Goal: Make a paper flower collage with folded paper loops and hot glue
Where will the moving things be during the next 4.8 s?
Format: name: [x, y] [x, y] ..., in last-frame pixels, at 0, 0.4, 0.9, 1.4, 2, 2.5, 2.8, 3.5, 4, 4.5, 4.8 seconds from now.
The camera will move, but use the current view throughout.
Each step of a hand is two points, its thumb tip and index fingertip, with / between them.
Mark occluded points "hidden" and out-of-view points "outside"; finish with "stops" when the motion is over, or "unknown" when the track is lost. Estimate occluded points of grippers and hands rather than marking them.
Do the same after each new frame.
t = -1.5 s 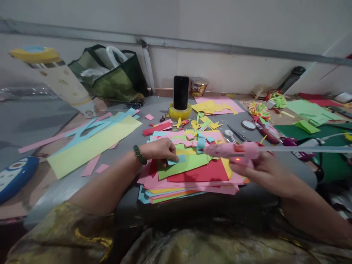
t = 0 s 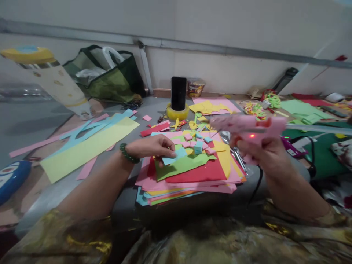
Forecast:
pink hot glue gun: [253, 128] [270, 122] [260, 130] stops
light blue paper strip loop: [175, 155] [178, 142] [179, 140] [184, 144] [188, 140] [188, 140] [186, 142] [184, 140] [184, 148] [188, 142] [189, 141]
left hand: [181, 161]/[169, 158] [181, 147]/[170, 149] [183, 145]/[173, 144] [189, 147]/[178, 147] [189, 144]/[185, 146] [191, 146]/[185, 148] [189, 143]/[185, 145] [186, 144]/[182, 143] [175, 141]/[175, 135] [194, 143]/[187, 149] [191, 144]/[188, 149]
right hand: [232, 140]/[230, 145] [257, 124]/[264, 130] [252, 135]/[266, 144] [190, 150]/[185, 154] [186, 144]/[194, 143] [186, 145]/[193, 144] [184, 148]/[192, 146] [192, 136]/[195, 132] [190, 153]/[191, 153] [191, 149]/[191, 154] [192, 143]/[195, 147]

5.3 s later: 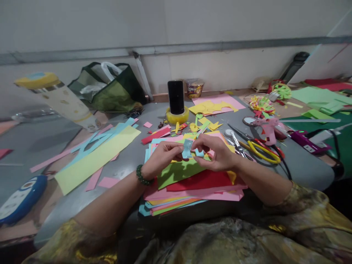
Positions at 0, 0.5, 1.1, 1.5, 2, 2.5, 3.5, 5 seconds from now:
light blue paper strip loop: [187, 148] [187, 146] [190, 148] [191, 148] [189, 152] [188, 149] [221, 112] hidden
left hand: [190, 149]/[182, 158] [190, 147]/[185, 155] [190, 150]/[194, 155] [191, 152]/[191, 155] [190, 148]/[187, 151] [189, 151]/[185, 152] [177, 132]/[173, 134] [175, 114]/[168, 118]
right hand: [194, 156]/[192, 153] [188, 153]/[193, 156] [189, 146]/[197, 146] [192, 147]/[197, 144] [190, 149]/[193, 144] [188, 147]/[193, 142] [223, 114]/[226, 107] unknown

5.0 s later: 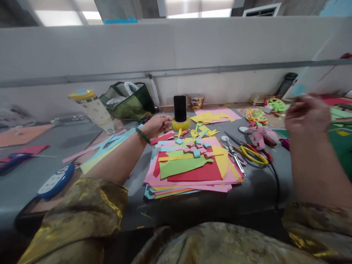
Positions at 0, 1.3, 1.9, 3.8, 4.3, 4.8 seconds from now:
pink hot glue gun: [257, 134] [257, 134] [257, 134] [274, 123] [200, 154] [198, 154]
light blue paper strip loop: hidden hidden [182, 142] [182, 164] stops
left hand: [177, 120]/[171, 123] [168, 151]/[162, 153] [187, 140]/[186, 143] [184, 167]/[174, 163] stops

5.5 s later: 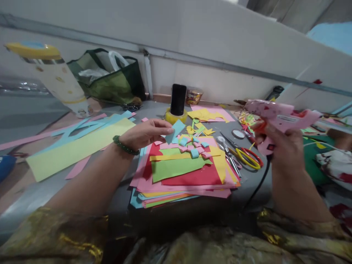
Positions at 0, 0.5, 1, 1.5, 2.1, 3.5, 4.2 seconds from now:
pink hot glue gun: [278, 119] [253, 136] [252, 139] [253, 140] stops
light blue paper strip loop: [175, 131] [178, 133] [178, 133] [180, 134] [186, 139] [190, 144] [198, 136]
left hand: [179, 136]/[170, 135] [184, 139]/[175, 136] [184, 139]/[175, 138] [187, 140]/[178, 142] [190, 138]/[182, 144] [189, 147]/[188, 148] [164, 118]/[160, 116]
right hand: [260, 124]/[256, 129] [245, 137]/[247, 144] [244, 142]/[245, 145] unknown

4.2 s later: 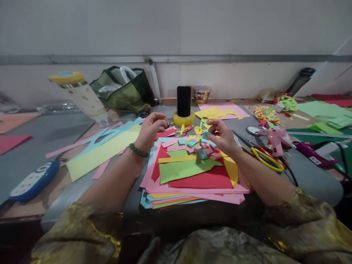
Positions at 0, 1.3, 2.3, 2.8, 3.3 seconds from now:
light blue paper strip loop: [205, 136] [200, 144] stops
left hand: [167, 121]/[165, 119] [175, 147]/[168, 142] [167, 143]/[165, 146] [171, 149]/[172, 145] [159, 137]/[161, 141]
right hand: [208, 136]/[208, 126] [246, 107]/[230, 115] [222, 116]/[218, 124] [219, 118]/[215, 126] [216, 120]/[214, 128]

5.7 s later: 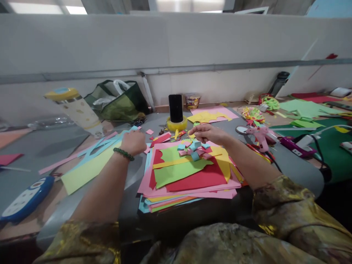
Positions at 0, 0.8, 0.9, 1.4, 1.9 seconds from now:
small light blue paper loop: [135, 130] [157, 135] [160, 134] [175, 148] [175, 151]
left hand: [151, 141]/[151, 138] [165, 136]/[162, 140] [169, 136]/[165, 140] [185, 153]/[183, 143] [172, 135]/[170, 135]
right hand: [192, 136]/[190, 135] [222, 104]/[224, 106] [222, 104]/[223, 106] [201, 124]/[203, 127] [205, 124]/[204, 122]

